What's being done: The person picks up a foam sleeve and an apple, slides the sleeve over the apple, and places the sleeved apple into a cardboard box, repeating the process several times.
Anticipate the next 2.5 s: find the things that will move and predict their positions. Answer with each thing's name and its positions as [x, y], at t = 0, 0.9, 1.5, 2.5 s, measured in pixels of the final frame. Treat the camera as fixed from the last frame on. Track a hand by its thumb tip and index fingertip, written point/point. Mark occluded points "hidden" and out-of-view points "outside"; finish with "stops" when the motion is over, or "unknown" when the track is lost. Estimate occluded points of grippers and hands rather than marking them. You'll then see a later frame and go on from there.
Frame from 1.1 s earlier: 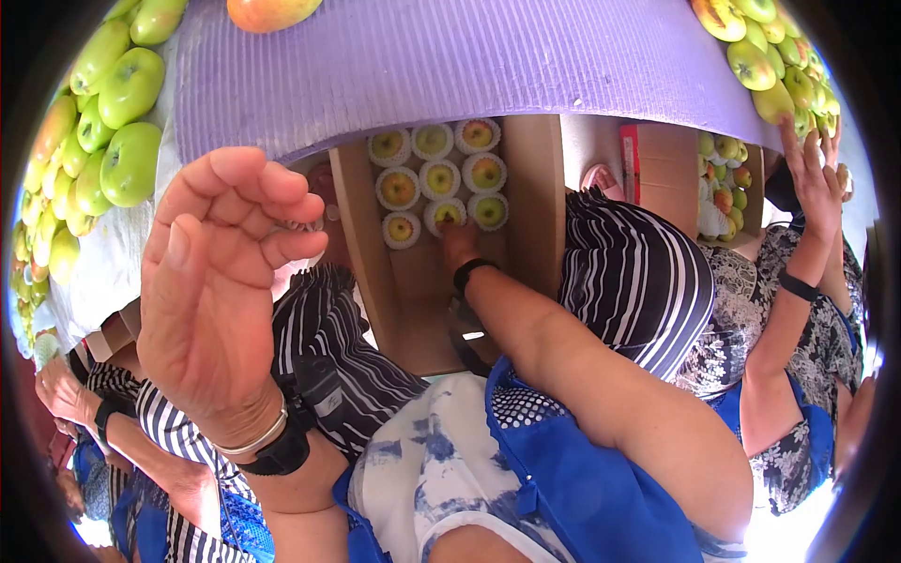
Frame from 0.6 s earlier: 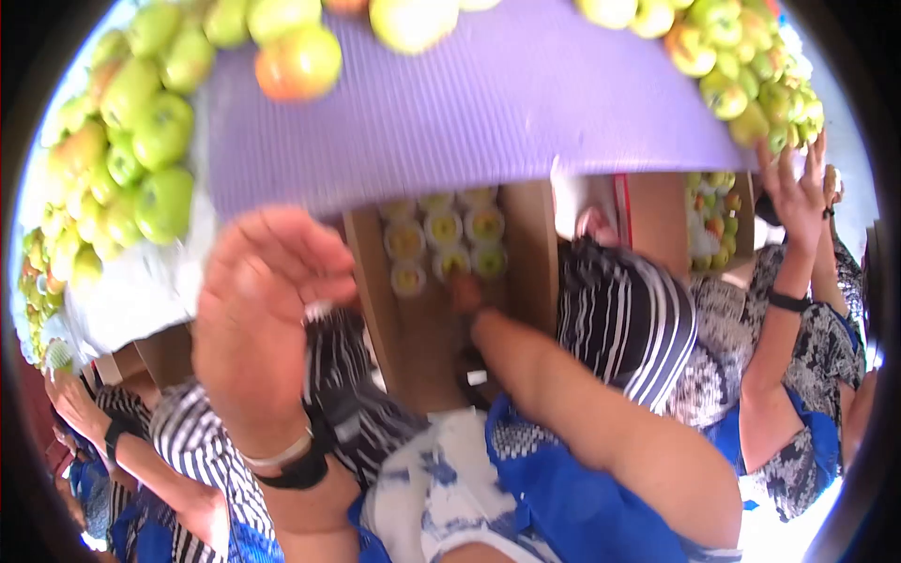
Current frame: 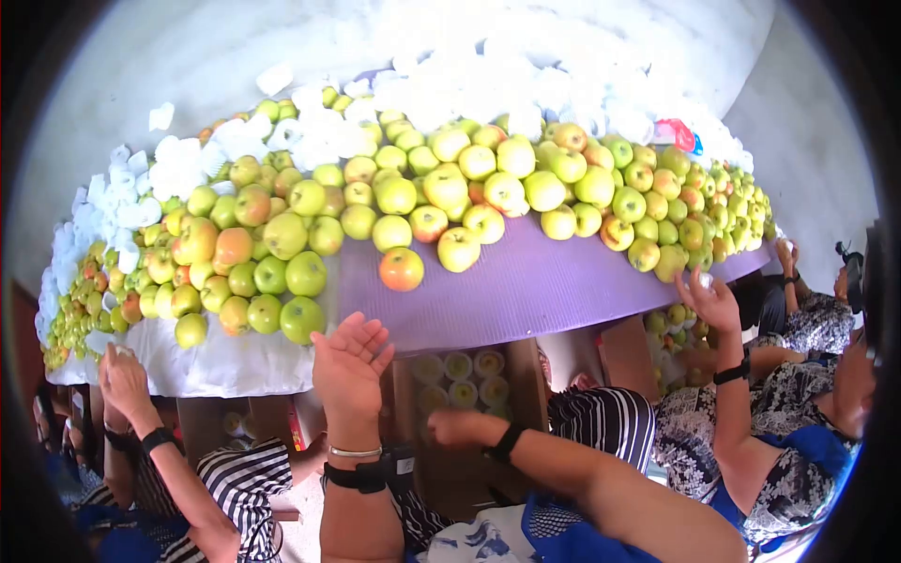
white foam net sleeve: hidden [351, 129] [371, 226] [446, 293]
left hand: [313, 332]/[359, 319] [322, 327]/[349, 321] [339, 323]/[361, 307] [448, 305]/[428, 295]
right hand: [430, 442]/[437, 440] [347, 155]/[352, 154] [396, 212]/[388, 200] [467, 307]/[467, 281]

